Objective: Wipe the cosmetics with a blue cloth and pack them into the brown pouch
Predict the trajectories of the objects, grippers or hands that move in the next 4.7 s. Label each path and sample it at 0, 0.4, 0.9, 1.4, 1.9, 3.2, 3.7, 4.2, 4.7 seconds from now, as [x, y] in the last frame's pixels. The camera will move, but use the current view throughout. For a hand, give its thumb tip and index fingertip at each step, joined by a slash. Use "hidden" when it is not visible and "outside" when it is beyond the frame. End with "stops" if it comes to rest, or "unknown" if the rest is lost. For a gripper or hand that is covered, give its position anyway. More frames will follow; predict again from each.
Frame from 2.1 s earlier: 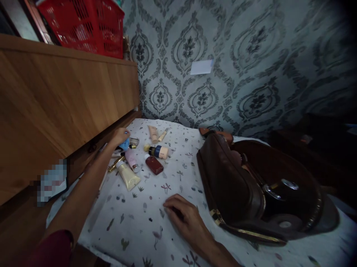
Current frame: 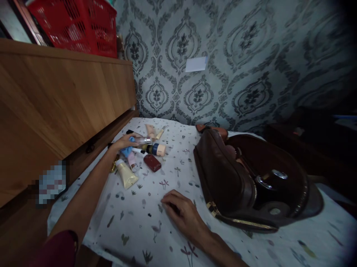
blue cloth: [127, 151] [117, 152] [109, 159] hidden hidden [104, 181] [127, 164] [139, 146] [133, 141]
pale yellow tube: [127, 174] [127, 174] [127, 174] [127, 174] [127, 174] [139, 186] [148, 190] [147, 178] [147, 178]
pale pink tube: [132, 159] [132, 159] [132, 159] [132, 159] [132, 159] [132, 159] [132, 159] [142, 164] [143, 163]
slim gold tube: [114, 166] [114, 166] [114, 166] [119, 168] [126, 171] [126, 172] hidden hidden hidden
left hand: [138, 144]/[136, 138] [124, 141]/[123, 140] [113, 148]/[114, 146] [125, 161]/[121, 154] [124, 160]/[124, 161] [125, 187]/[127, 180] [142, 176]/[143, 174] [142, 149]/[140, 145] [138, 141]/[134, 139]
right hand: [168, 204]/[160, 206] [168, 205]/[160, 207] [168, 206]/[160, 208] [168, 206]/[160, 208] [166, 208]/[158, 208] [152, 200]/[141, 190] [156, 201]/[147, 192] [156, 201]/[150, 196] [156, 201]/[150, 198]

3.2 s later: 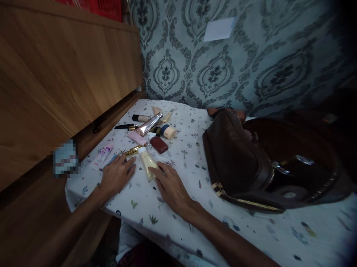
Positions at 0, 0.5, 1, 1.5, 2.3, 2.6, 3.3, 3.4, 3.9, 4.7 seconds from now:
blue cloth: [113, 159] [135, 144] [146, 127] [140, 122] [156, 136] [155, 137] [170, 148] [169, 147] [176, 157] [178, 161]
dark red bottle with white cap: [158, 144] [158, 144] [158, 144] [158, 144] hidden hidden [172, 160] [171, 160] [175, 159] [182, 159]
shiny silver tube: [149, 125] [149, 125] [154, 122] [146, 117] [150, 123] stops
pale yellow tube: [148, 163] [161, 168] [160, 156] stops
pale pink tube: [137, 138] [137, 138] [150, 144] [151, 141] stops
left hand: [133, 165]/[135, 159] [150, 156]/[151, 155] [149, 130]/[147, 126] [145, 123]/[141, 121] [171, 151]/[168, 151] [174, 150]/[169, 147] [165, 154]/[175, 146] [165, 151]/[172, 140] [183, 162]/[185, 159] [185, 163]/[184, 160]
right hand: [159, 178]/[149, 169] [163, 179]/[154, 171] [163, 179]/[157, 175] [163, 179]/[158, 176] [174, 168]/[169, 161] [182, 163]/[180, 150] [184, 163]/[182, 147] [183, 165]/[180, 149] [182, 165]/[178, 151] [183, 156]/[181, 152]

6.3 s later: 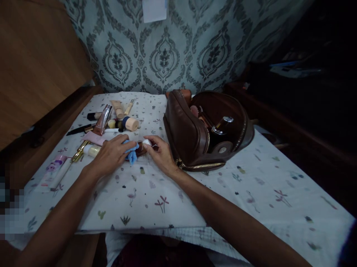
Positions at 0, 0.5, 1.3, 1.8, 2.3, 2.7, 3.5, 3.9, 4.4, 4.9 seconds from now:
blue cloth: [132, 152] [126, 151] [122, 152] [137, 146] [129, 151] [127, 155] [128, 158] [126, 155] [132, 149] [131, 154]
dark red bottle with white cap: [141, 148] [137, 150] [141, 147] [147, 144] [141, 148] [136, 156] [142, 150] stops
left hand: [131, 148]/[134, 150] [127, 145]/[131, 142] [123, 150]/[132, 149] [137, 152]/[144, 141] [135, 145]/[138, 141] [137, 147]/[142, 140] [137, 158]/[142, 144] [134, 149]/[139, 143] [138, 145]/[137, 136] [139, 151]/[139, 141]
right hand: [144, 144]/[142, 139] [145, 143]/[143, 138] [148, 139]/[148, 138] [149, 137]/[152, 143] [149, 138]/[146, 136] [141, 148]/[130, 146] [147, 137]/[151, 138] [149, 135]/[152, 139] [146, 139]/[151, 142] [145, 144]/[147, 145]

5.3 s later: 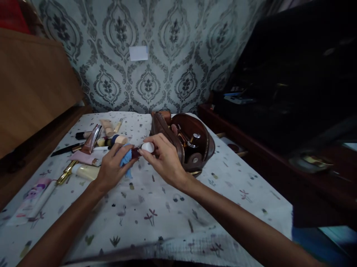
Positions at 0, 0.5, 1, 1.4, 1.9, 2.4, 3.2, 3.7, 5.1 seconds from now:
blue cloth: [127, 161] [144, 150] [150, 149] [164, 144] [175, 144] [172, 154] [171, 154] [182, 151] [186, 185]
dark red bottle with white cap: [138, 152] [160, 140] [169, 133] [192, 131] [208, 144] [197, 148] hidden hidden [201, 153]
left hand: [135, 157]/[135, 146] [155, 147]/[152, 138] [154, 140]/[161, 129] [159, 146]/[175, 134] [178, 163]/[188, 165] [176, 176]/[197, 168] [178, 175]/[190, 168] [183, 175]/[184, 175] [188, 159]/[194, 154]
right hand: [142, 150]/[143, 146] [166, 135]/[167, 133] [187, 122]/[185, 125] [216, 119]/[209, 121] [220, 136]/[212, 134] [199, 152]/[199, 154] [197, 153]/[197, 154] [201, 152]/[200, 155] [209, 152]/[206, 149]

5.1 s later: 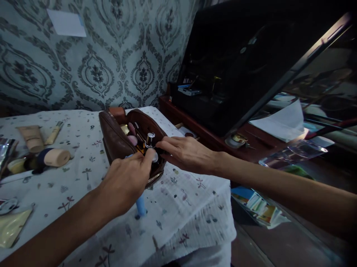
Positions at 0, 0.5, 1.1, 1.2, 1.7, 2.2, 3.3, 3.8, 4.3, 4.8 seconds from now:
blue cloth: [141, 203] [152, 191] [141, 203] [127, 169] [125, 174] [124, 177] [122, 179] [120, 180] [121, 181] [115, 174]
brown pouch: [134, 145] [135, 143] [137, 145] [136, 144] [136, 145] [137, 145] [139, 146] [139, 148] [141, 148] [144, 146]
left hand: [141, 168]/[149, 159] [151, 156]/[153, 157] [145, 166]/[152, 159] [139, 179]/[150, 173] [134, 184]/[150, 175] [134, 190]/[149, 176] [133, 192]/[150, 178] [131, 192]/[151, 174] [136, 193]/[148, 179] [123, 185]/[145, 171]
right hand: [162, 155]/[160, 152] [165, 151]/[163, 149] [164, 159]/[156, 155] [162, 161]/[155, 155] [160, 159]/[154, 155] [166, 161]/[156, 157] [169, 171]/[157, 168] unknown

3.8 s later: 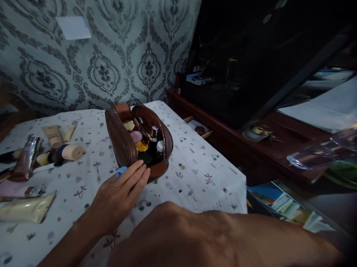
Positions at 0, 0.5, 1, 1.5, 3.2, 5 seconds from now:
blue cloth: [121, 173] [121, 174] [115, 167] [109, 169] [106, 167] [107, 173]
brown pouch: [139, 142] [143, 142] [154, 137] [154, 136] [122, 150] [148, 142]
left hand: [132, 185]/[151, 168] [136, 185]/[148, 173] [123, 177]/[145, 165] [120, 173]/[138, 164] [119, 174]/[132, 163] [111, 175]/[136, 164]

